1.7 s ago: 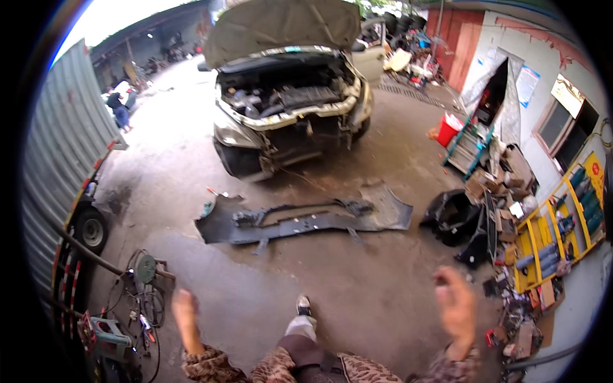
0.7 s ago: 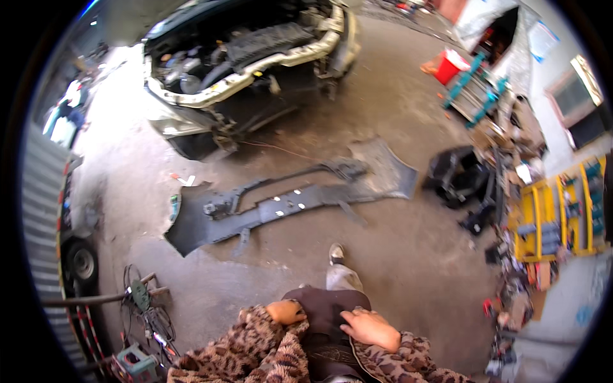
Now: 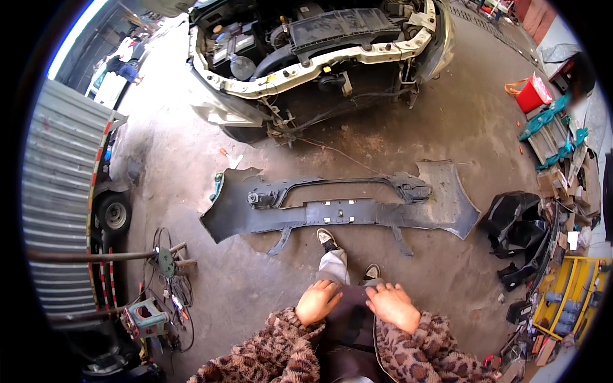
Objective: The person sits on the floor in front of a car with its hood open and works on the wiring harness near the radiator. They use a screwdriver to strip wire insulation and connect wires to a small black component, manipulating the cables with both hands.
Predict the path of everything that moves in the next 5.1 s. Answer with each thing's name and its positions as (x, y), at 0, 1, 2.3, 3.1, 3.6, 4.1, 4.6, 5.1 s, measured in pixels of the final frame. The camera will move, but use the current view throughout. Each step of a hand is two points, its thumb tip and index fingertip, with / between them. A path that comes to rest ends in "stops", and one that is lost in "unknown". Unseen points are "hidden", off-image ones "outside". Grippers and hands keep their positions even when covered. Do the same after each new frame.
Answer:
left hand: (341, 296)/(340, 286) (317, 190)/(319, 190) (278, 141)/(279, 142) (283, 141)/(282, 141) (282, 143)/(281, 142) (288, 144)/(281, 140) stops
right hand: (369, 303)/(373, 294) (340, 222)/(343, 221) (337, 196)/(337, 193) stops

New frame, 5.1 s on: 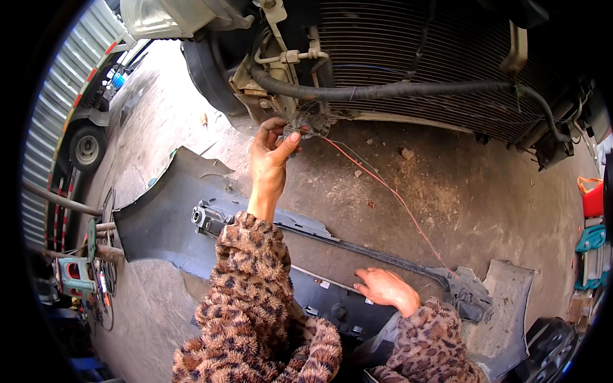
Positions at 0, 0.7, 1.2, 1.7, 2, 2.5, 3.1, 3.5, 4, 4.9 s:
small black relay: (290, 133) (296, 135) (305, 127) (302, 129) (300, 132) (298, 134) (301, 133) (302, 135) (310, 136) (289, 140)
thin dark wire bundle: (316, 121) (316, 121) (316, 121) (316, 121) (316, 121) (316, 121) (316, 121) (316, 121) (316, 121) (325, 139)
left hand: (296, 135)/(285, 121) (302, 126)/(291, 119) (316, 121)/(307, 115) (316, 132)/(305, 118) (312, 134)/(303, 118) (310, 138)/(299, 120) (321, 134)/(304, 120) (312, 130)/(305, 130) (308, 131)/(300, 141) (333, 180)/(330, 171)

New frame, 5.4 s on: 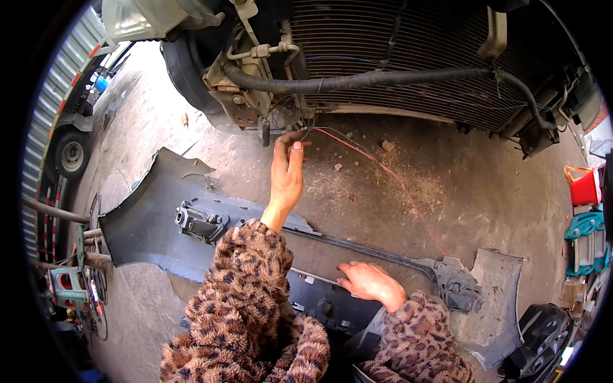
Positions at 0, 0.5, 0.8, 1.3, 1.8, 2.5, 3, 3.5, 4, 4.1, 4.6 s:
long red wire: (391, 172) (391, 172) (398, 169) (381, 187) (398, 216) (372, 216) (372, 207) (364, 228) (345, 245) (342, 243) (342, 251)
thin dark wire bundle: (301, 126) (304, 122) (304, 116) (297, 113) hidden hidden (298, 118) stops
left hand: (300, 144)/(297, 134) (279, 133)/(300, 123) (285, 123)/(312, 118) (289, 114)/(312, 125) (289, 118)/(291, 117) (279, 123)/(286, 127) (290, 137)/(299, 136) (306, 144)/(301, 133) (346, 196)/(348, 182) (343, 197)/(347, 185) (357, 215)/(359, 222)
right hand: (341, 281)/(344, 271) (343, 281)/(346, 273) (342, 282)/(346, 274) (342, 282)/(342, 272) (334, 278)/(337, 273) (331, 275)/(335, 271) (338, 275)/(341, 269) (338, 275)/(341, 269) (336, 280)/(339, 273) stops

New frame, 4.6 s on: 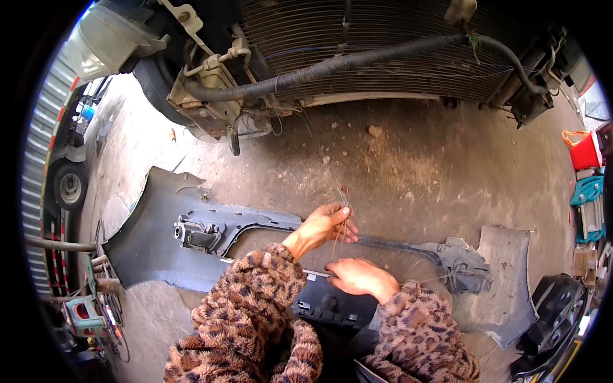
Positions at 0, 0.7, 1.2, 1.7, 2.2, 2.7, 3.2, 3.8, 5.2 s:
long red wire: (335, 247) (352, 274) (388, 257) (391, 235) (424, 225) (350, 302) (350, 298) (352, 255) (372, 256)
left hand: (347, 208)/(351, 215) (368, 236)/(367, 245) (241, 133)/(245, 124) (236, 104)/(244, 96) (255, 131)/(253, 119) (226, 113)/(232, 107) (229, 115)/(233, 107) (209, 101)/(218, 95) (208, 49)/(210, 45)
right hand: (332, 280)/(334, 272) (358, 224)/(356, 220) (373, 217)/(370, 219) (386, 251)/(383, 252) (437, 276)/(441, 276) (391, 330)/(396, 325) (395, 333)/(401, 326) (399, 311)/(404, 302) (405, 310)/(408, 301)

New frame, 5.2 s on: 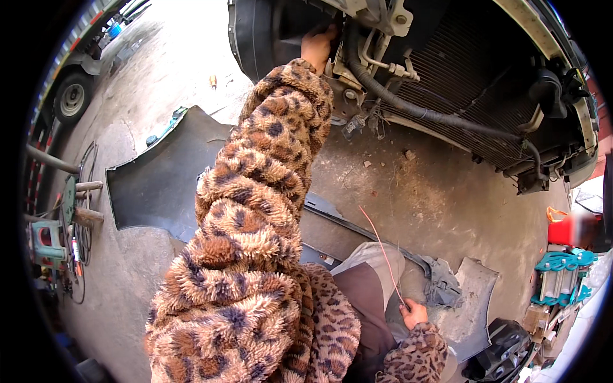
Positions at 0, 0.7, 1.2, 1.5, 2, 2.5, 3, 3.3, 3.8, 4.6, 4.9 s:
long red wire: (385, 256) (383, 249) (408, 253) (446, 257) (447, 257) (372, 232) stops
small black relay: (353, 125) (353, 125) (353, 125) (353, 125) (353, 125) (353, 125) (353, 125) (353, 125) (353, 125) (353, 125) (316, 114)
thin dark wire bundle: (376, 121) (376, 121) (376, 121) (376, 121) (376, 121) (371, 119) (375, 134) (374, 141) (380, 134) (394, 159) (393, 153)
left hand: (335, 26)/(333, 23) (253, 86)/(254, 85) (337, 175)/(343, 179) (297, 155)/(303, 158) (333, 153)/(323, 134) (365, 113)/(358, 106) (360, 127)/(357, 131) (362, 131)/(363, 140) (322, 129)/(317, 143) (355, 157)/(349, 166) (305, 126)/(300, 139)
right hand: (401, 307)/(404, 300) (398, 306)/(401, 300) (417, 304)/(419, 298) (446, 317)/(441, 319) (451, 325)/(446, 329) (434, 304)/(439, 294) (385, 140)/(395, 142) (362, 120)/(355, 124) (385, 130)/(384, 131) (371, 141)/(360, 146) (378, 147)/(367, 152)

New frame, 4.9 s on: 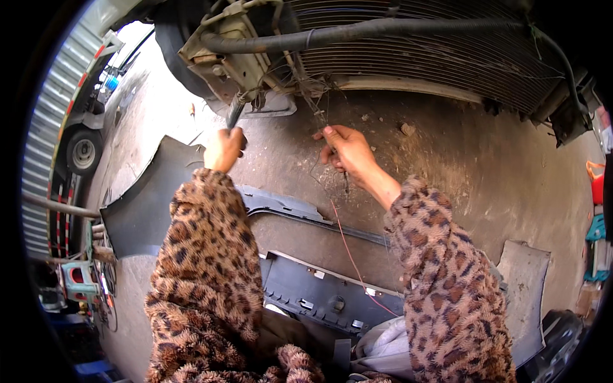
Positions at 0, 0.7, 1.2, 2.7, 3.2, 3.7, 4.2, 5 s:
small black relay: (235, 113) (252, 109) stops
thin dark wire bundle: (321, 124) (308, 122) (304, 96) (300, 92) (309, 92) (311, 88) (327, 93) hidden
left hand: (242, 130)/(244, 146) (308, 86)/(310, 87) (302, 90)/(299, 92) (309, 91)/(308, 97) (311, 91)/(308, 98) (315, 90)/(311, 92) (328, 107)/(325, 92) (237, 130)/(237, 135)
right hand: (327, 125)/(317, 137) (308, 147)/(317, 156) (334, 83)/(333, 71) (321, 93)/(317, 99) (349, 84)/(334, 96) (356, 83)/(336, 95) (296, 176)/(301, 189) (276, 189)/(287, 163)

